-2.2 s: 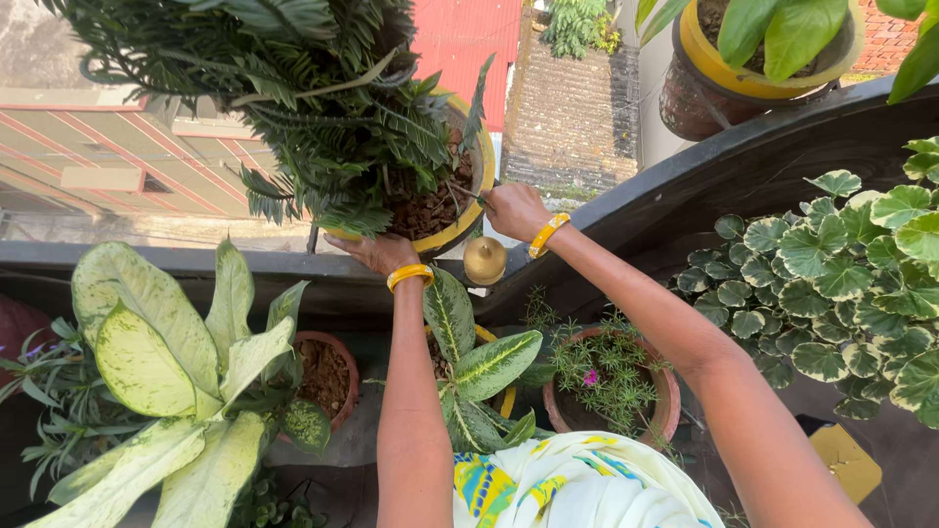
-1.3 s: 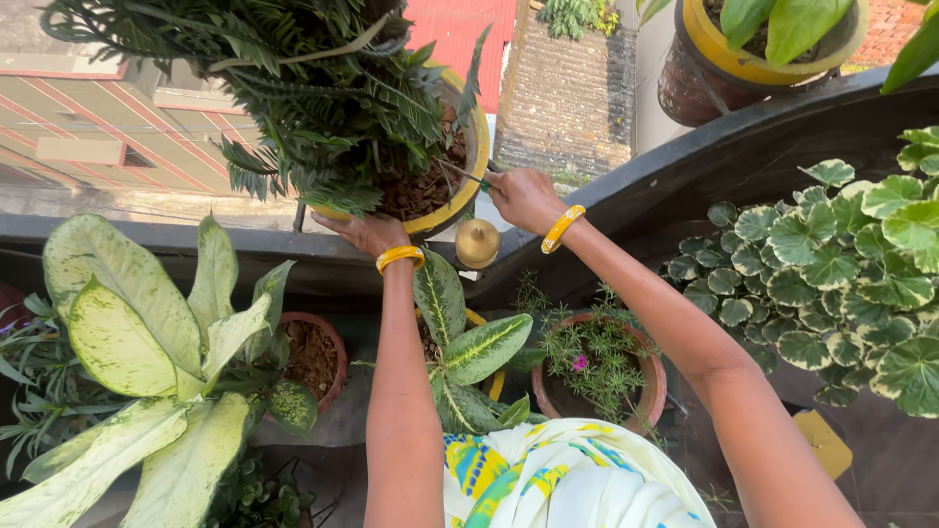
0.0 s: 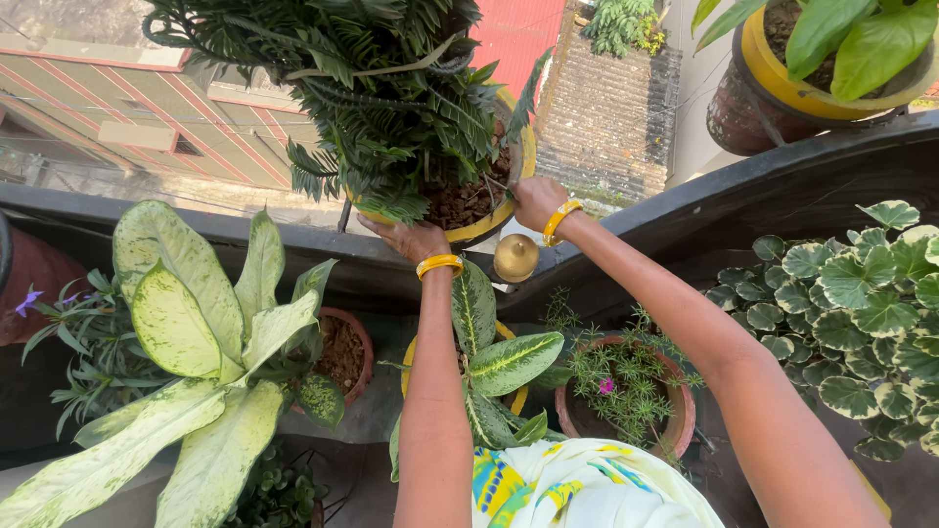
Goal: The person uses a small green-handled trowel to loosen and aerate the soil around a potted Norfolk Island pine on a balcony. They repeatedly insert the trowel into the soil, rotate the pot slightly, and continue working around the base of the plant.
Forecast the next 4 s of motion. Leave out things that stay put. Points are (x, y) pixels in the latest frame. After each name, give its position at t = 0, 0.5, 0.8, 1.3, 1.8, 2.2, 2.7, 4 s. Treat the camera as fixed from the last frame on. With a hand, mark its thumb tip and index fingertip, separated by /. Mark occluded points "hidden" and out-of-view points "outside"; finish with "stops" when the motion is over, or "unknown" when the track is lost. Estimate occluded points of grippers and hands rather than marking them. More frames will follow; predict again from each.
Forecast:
right hand: (518, 211)/(517, 205) (515, 202)/(515, 198) (496, 191)/(501, 190) (511, 197)/(512, 193) (499, 199)/(499, 192) (504, 204)/(504, 193) (511, 205)/(509, 197) (539, 203)/(537, 195)

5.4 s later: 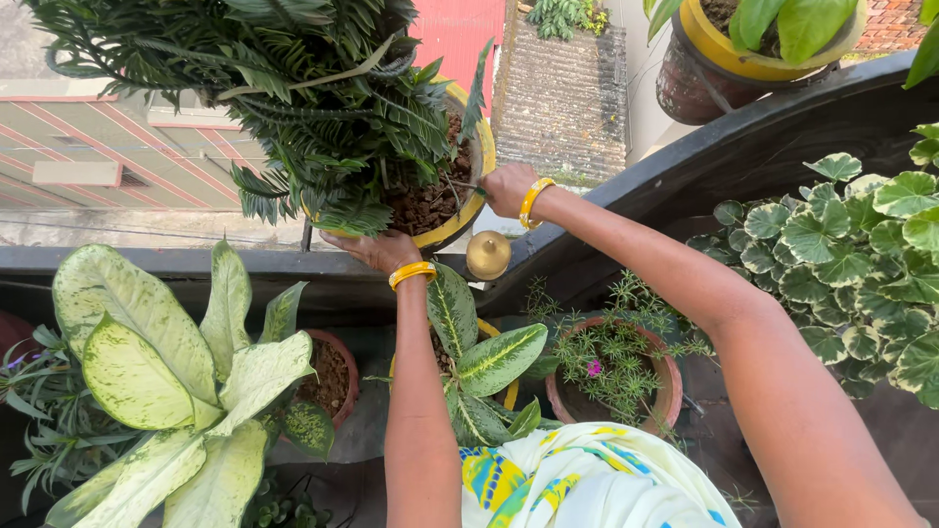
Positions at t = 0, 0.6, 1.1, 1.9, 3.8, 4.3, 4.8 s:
small green-handled trowel: (474, 188) (488, 190) (458, 238) (427, 241) (269, 305) (273, 240) (302, 258)
left hand: (384, 225)/(319, 235) (390, 234)/(322, 236) (386, 246)/(332, 228) (384, 243)/(324, 232) (272, 321)/(265, 301) (383, 276)/(347, 247) (386, 282)/(340, 249)
right hand: (494, 201)/(486, 194) (517, 201)/(514, 198) (482, 246)/(464, 225) (440, 247)/(448, 240) (249, 305)/(276, 302) (259, 238)/(268, 239) (286, 260)/(302, 259)

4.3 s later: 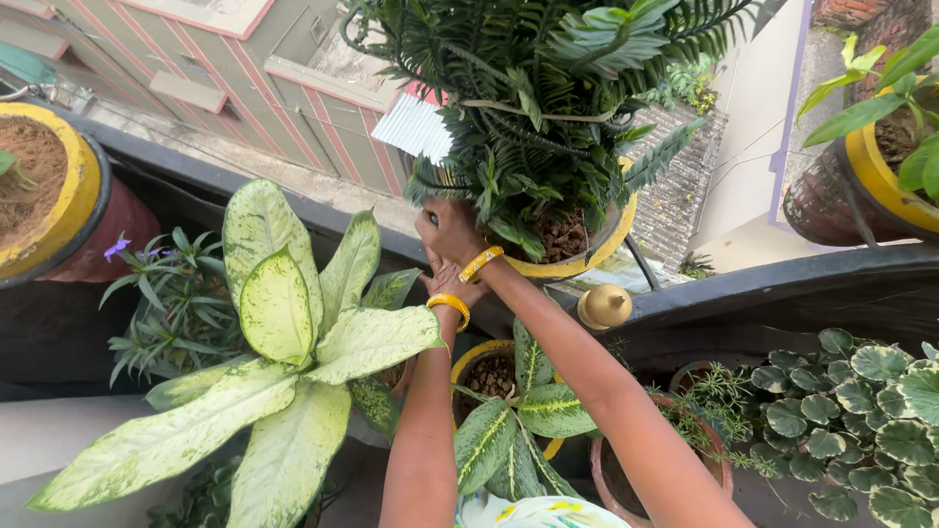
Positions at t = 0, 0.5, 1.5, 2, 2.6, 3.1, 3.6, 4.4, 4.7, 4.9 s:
small green-handled trowel: (434, 219) (452, 243) (454, 241) (456, 240) (455, 232) (460, 240) (455, 246) (563, 251) (573, 263) (569, 272)
left hand: (500, 282)/(472, 242) (498, 287)/(465, 243) (499, 285)/(469, 243) (504, 278)/(474, 243) (501, 280)/(477, 247) (501, 280)/(477, 245) (498, 286)/(473, 251) (509, 283)/(463, 225) stops
right hand: (425, 213)/(429, 216) (438, 240)/(451, 244) (441, 248)/(453, 248) (436, 234)/(448, 239) (436, 232)/(449, 235) (442, 234)/(457, 239) (437, 243)/(453, 246) (568, 266)/(570, 259) (597, 275)/(605, 275) (596, 289)/(583, 258)

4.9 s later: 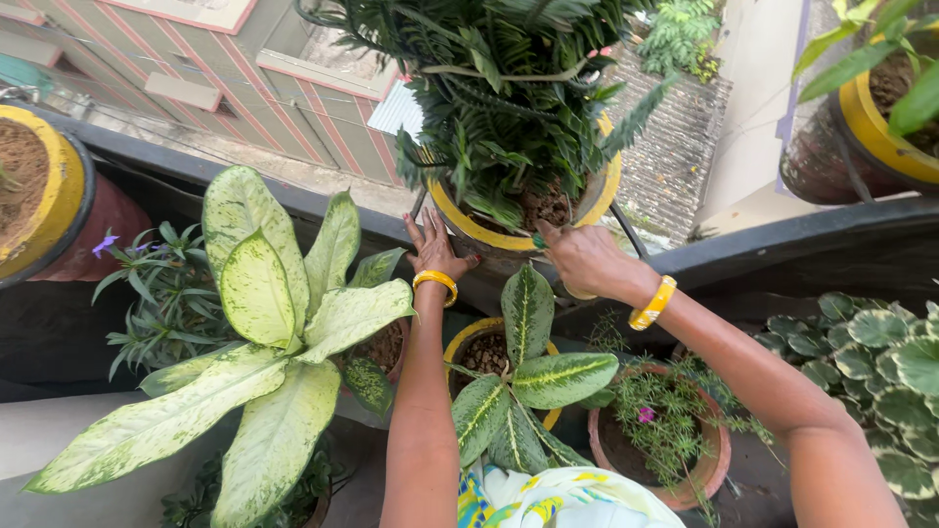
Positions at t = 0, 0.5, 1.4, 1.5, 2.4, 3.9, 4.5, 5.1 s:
small green-handled trowel: (534, 239) (523, 230) (505, 214) (493, 209) (492, 220) (487, 219) (467, 226) (466, 211)
right hand: (561, 253)/(547, 224) (504, 242)/(503, 226) (510, 228)/(520, 232) (496, 219)/(509, 223) (497, 233)/(510, 238) (499, 233)/(495, 214) (470, 251)/(478, 228) (470, 217)/(472, 202)

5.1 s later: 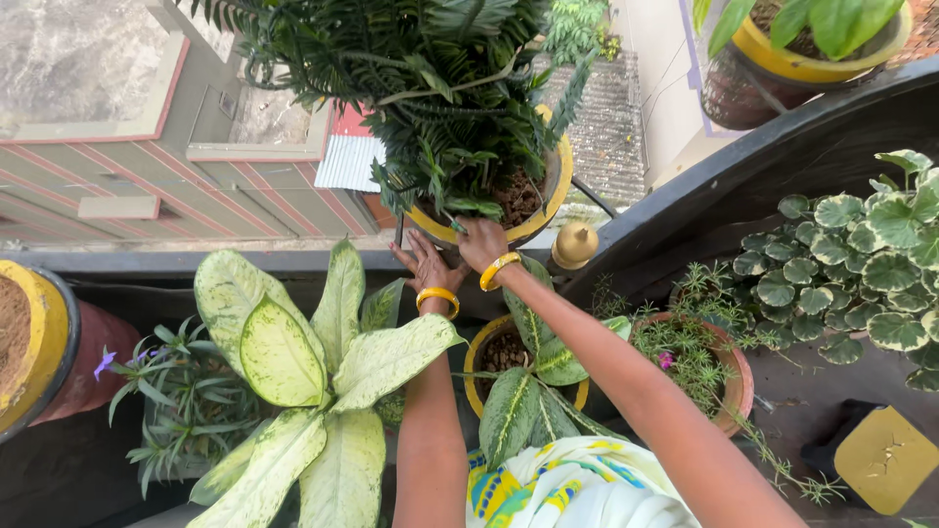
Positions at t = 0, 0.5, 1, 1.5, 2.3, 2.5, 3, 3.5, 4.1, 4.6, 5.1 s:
small green-handled trowel: (455, 224) (497, 226) (457, 230) (491, 218) (502, 221) (473, 225) (483, 228) (469, 225) (511, 220) (482, 226) (478, 210)
right hand: (460, 229)/(458, 215) (502, 230)/(504, 224) (463, 244)/(460, 221) (500, 225)/(503, 220) (514, 226)/(514, 222) (492, 236)/(488, 228) (494, 243)/(488, 225) (475, 227)/(470, 215) (527, 228)/(512, 210) (490, 236)/(484, 221) (490, 228)/(488, 221)

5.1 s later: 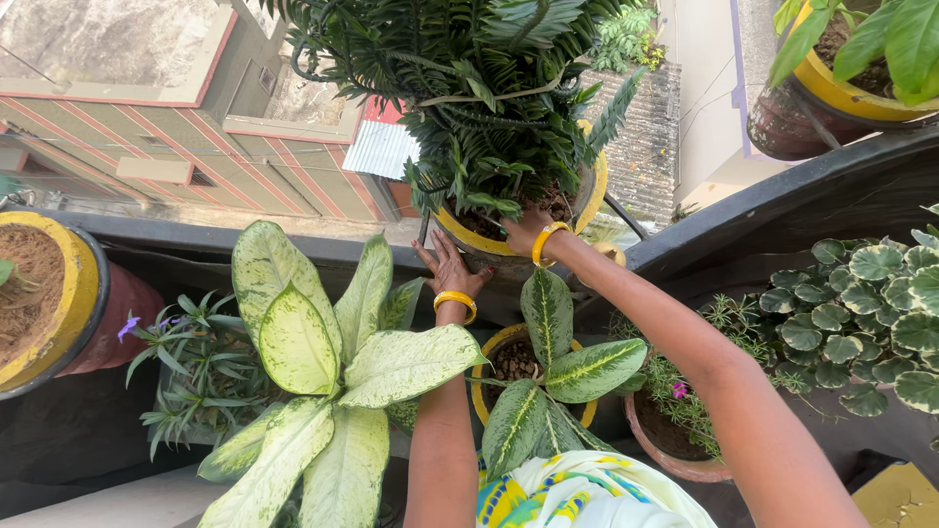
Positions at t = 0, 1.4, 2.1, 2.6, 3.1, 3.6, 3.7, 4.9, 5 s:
small green-handled trowel: (503, 219) (524, 237) (526, 238) (533, 234) (537, 227) (517, 240) (536, 241) (523, 231) (529, 231)
right hand: (514, 239)/(511, 230) (530, 246)/(534, 243) (542, 255)/(532, 239) (541, 250)/(530, 228) (552, 233)/(536, 224) (529, 251)/(516, 234) (556, 247)/(536, 232) (540, 251)/(542, 247) (539, 252)/(547, 254)

